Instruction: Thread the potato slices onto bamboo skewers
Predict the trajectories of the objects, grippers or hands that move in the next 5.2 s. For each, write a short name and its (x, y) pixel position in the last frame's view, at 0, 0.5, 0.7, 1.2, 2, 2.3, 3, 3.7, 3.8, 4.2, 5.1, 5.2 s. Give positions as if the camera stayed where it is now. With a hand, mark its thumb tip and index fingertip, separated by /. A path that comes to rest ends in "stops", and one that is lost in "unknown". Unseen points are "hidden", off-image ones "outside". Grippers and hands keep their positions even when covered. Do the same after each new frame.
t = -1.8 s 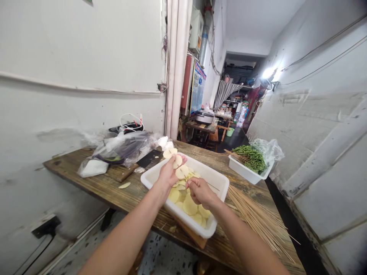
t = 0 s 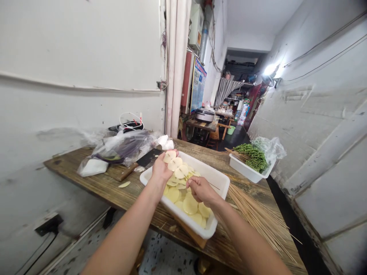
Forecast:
bamboo skewer with potato slices: (178, 168) (185, 168) (187, 170) (190, 171) hidden hidden hidden hidden hidden hidden hidden hidden
thin bamboo skewer: hidden hidden hidden hidden (250, 204) (218, 194) (205, 197) (203, 197) (203, 198) (207, 198) (203, 197) (203, 196)
round potato slice: hidden hidden hidden hidden (197, 181) (188, 169) (184, 163) (187, 164) (187, 164) (188, 165) stops
left hand: (167, 152)/(172, 149) (167, 161)/(165, 155) (170, 166)/(172, 162) (189, 210)/(194, 200) (200, 181)/(200, 179) (191, 171)/(189, 166) (188, 165)/(186, 161) (190, 166)/(187, 165) (189, 166)/(187, 166) (190, 166)/(188, 168) (188, 166)/(184, 168) (187, 166)/(184, 167)
right hand: (190, 182)/(188, 186) (196, 180)/(194, 185) (197, 182)/(195, 185) (243, 208)/(246, 208) (254, 206)/(251, 207) (217, 193)/(212, 185) (200, 193)/(193, 184) (200, 192)/(193, 184) (200, 193)/(193, 186) (201, 187)/(195, 187) (198, 191)/(193, 187) (196, 191)/(192, 184)

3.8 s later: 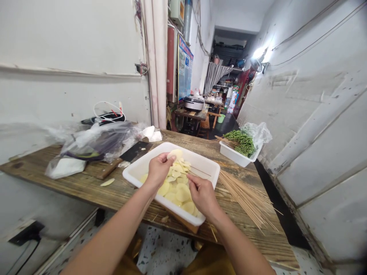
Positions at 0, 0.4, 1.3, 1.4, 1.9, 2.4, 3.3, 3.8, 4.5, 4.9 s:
thin bamboo skewer: (193, 187) (198, 187) (194, 186) (193, 185) (191, 184) (192, 186) (194, 189) (187, 175) (185, 183) (192, 174)
round potato slice: (175, 155) (176, 156) (176, 158) (176, 158) (175, 158) (176, 159) (180, 161) (174, 156) (168, 160) (183, 160)
left hand: (177, 157)/(176, 157) (178, 157)/(176, 158) (176, 157)/(172, 159) (175, 157)/(172, 158) (173, 158)/(171, 157) (174, 160)/(172, 158) (177, 162)/(175, 160) (170, 156)/(170, 155) (169, 153)/(171, 153) (180, 155)/(185, 157)
right hand: (190, 183)/(182, 176) (190, 177)/(185, 177) (188, 181)/(182, 177) (186, 181)/(181, 174) (182, 170)/(176, 170) (183, 171)/(179, 176) (183, 168)/(180, 173) (182, 171)/(181, 178) (183, 182)/(177, 187) (185, 169)/(183, 177)

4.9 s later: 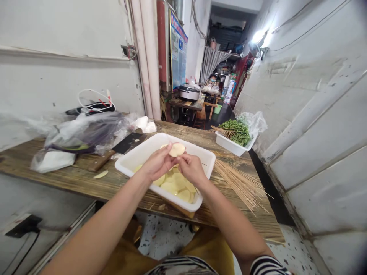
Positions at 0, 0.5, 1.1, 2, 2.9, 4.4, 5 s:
thin bamboo skewer: (187, 163) (201, 160) (194, 158) (177, 167) stops
round potato slice: (177, 150) (202, 146) (193, 148) (172, 162) stops
round potato slice: hidden hidden (180, 169) (157, 141) (159, 143) (154, 142) (157, 143)
left hand: (174, 145)/(179, 146) (185, 190)/(190, 180) (183, 167)/(179, 165) (159, 142)/(155, 144) (162, 145)/(159, 149) (150, 140)/(152, 140) (155, 141)/(158, 143)
right hand: (179, 159)/(178, 166) (199, 151)/(196, 152) (192, 154)/(189, 156) (178, 169)/(174, 174) stops

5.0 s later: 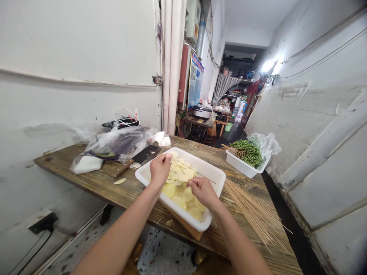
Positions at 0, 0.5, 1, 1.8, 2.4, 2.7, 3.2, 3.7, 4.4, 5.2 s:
thin bamboo skewer: (187, 181) (188, 180) (187, 181) (194, 179) (193, 180) (193, 178) (191, 174) (189, 175) (185, 181) (184, 178)
round potato slice: (184, 176) (184, 175) (184, 175) (188, 172) (187, 171) (187, 171) (185, 169) (184, 166) (177, 171) (181, 165)
round potato slice: (173, 157) (174, 159) (176, 161) (186, 165) (185, 162) (185, 162) (181, 161) (178, 159) (174, 164) (176, 158)
left hand: (171, 155)/(173, 157) (171, 159)/(170, 159) (174, 160)/(172, 162) (181, 158)/(184, 159) (182, 161)/(185, 161) (185, 164)/(186, 162) (179, 157)/(182, 162) (182, 162)/(184, 161) (177, 155)/(179, 157) (182, 156)/(185, 153)
right hand: (191, 183)/(185, 188) (190, 182)/(186, 189) (190, 182)/(185, 187) (192, 173)/(188, 179) (191, 176)/(188, 182) (191, 177)/(188, 180) (193, 174)/(192, 177) (187, 173)/(182, 178) (182, 177)/(176, 183) (181, 177)/(182, 183)

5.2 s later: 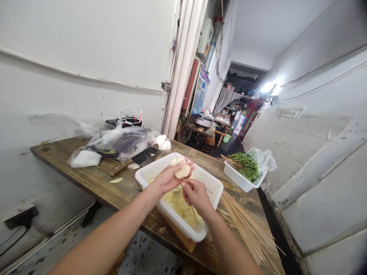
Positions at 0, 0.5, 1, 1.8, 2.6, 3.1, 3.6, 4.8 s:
thin bamboo skewer: (185, 184) (185, 180) (186, 177) (185, 172) (186, 172) (179, 178) (180, 178) (206, 165)
round potato slice: (183, 171) (184, 170) (184, 170) (186, 169) (186, 170) (178, 175) (179, 175) (207, 163)
round potato slice: (178, 163) (176, 157) (179, 158) (180, 155) (180, 155) (172, 161) (174, 162) (207, 154)
left hand: (185, 162)/(187, 159) (186, 164)/(186, 163) (176, 157)/(178, 157) (190, 170)/(193, 170) (188, 169)/(193, 164) (166, 154)/(177, 152) (170, 156)/(179, 157) (187, 203)/(191, 200)
right hand: (182, 182)/(182, 189) (186, 183)/(181, 189) (189, 183)/(184, 187) (189, 182)/(185, 188) (189, 182)/(185, 187) (185, 186)/(180, 191) (186, 186)/(180, 191) (206, 176)/(200, 177)

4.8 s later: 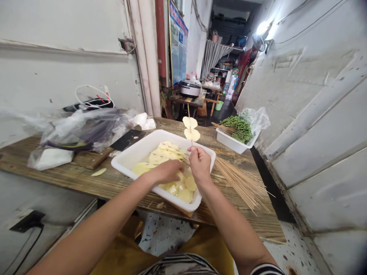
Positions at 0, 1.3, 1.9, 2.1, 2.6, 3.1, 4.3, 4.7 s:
thin bamboo skewer: (191, 136) (189, 138) (187, 141) (187, 140) (186, 141) (185, 140) (166, 155) (166, 155)
round potato slice: (192, 134) (189, 136) (187, 138) (187, 138) (187, 139) (185, 138) (167, 155) (167, 156)
round potato slice: (190, 123) (187, 126) (185, 128) (185, 127) (184, 128) (182, 127) (159, 148) (159, 148)
round potato slice: hidden hidden hidden hidden hidden (164, 144) (145, 131) (147, 134)
left hand: (179, 178)/(183, 174) (155, 172)/(157, 175) (154, 175)/(162, 175) (153, 175)/(163, 174) (150, 173)/(156, 174) (162, 140)/(161, 138) (140, 129)/(141, 129) (142, 130)/(143, 131)
right hand: (193, 148)/(187, 150) (192, 150)/(184, 151) (190, 151)/(182, 152) (190, 151)/(182, 152) (190, 151)/(182, 152) (189, 151)/(181, 152) (179, 163)/(173, 169) (179, 163)/(173, 169)

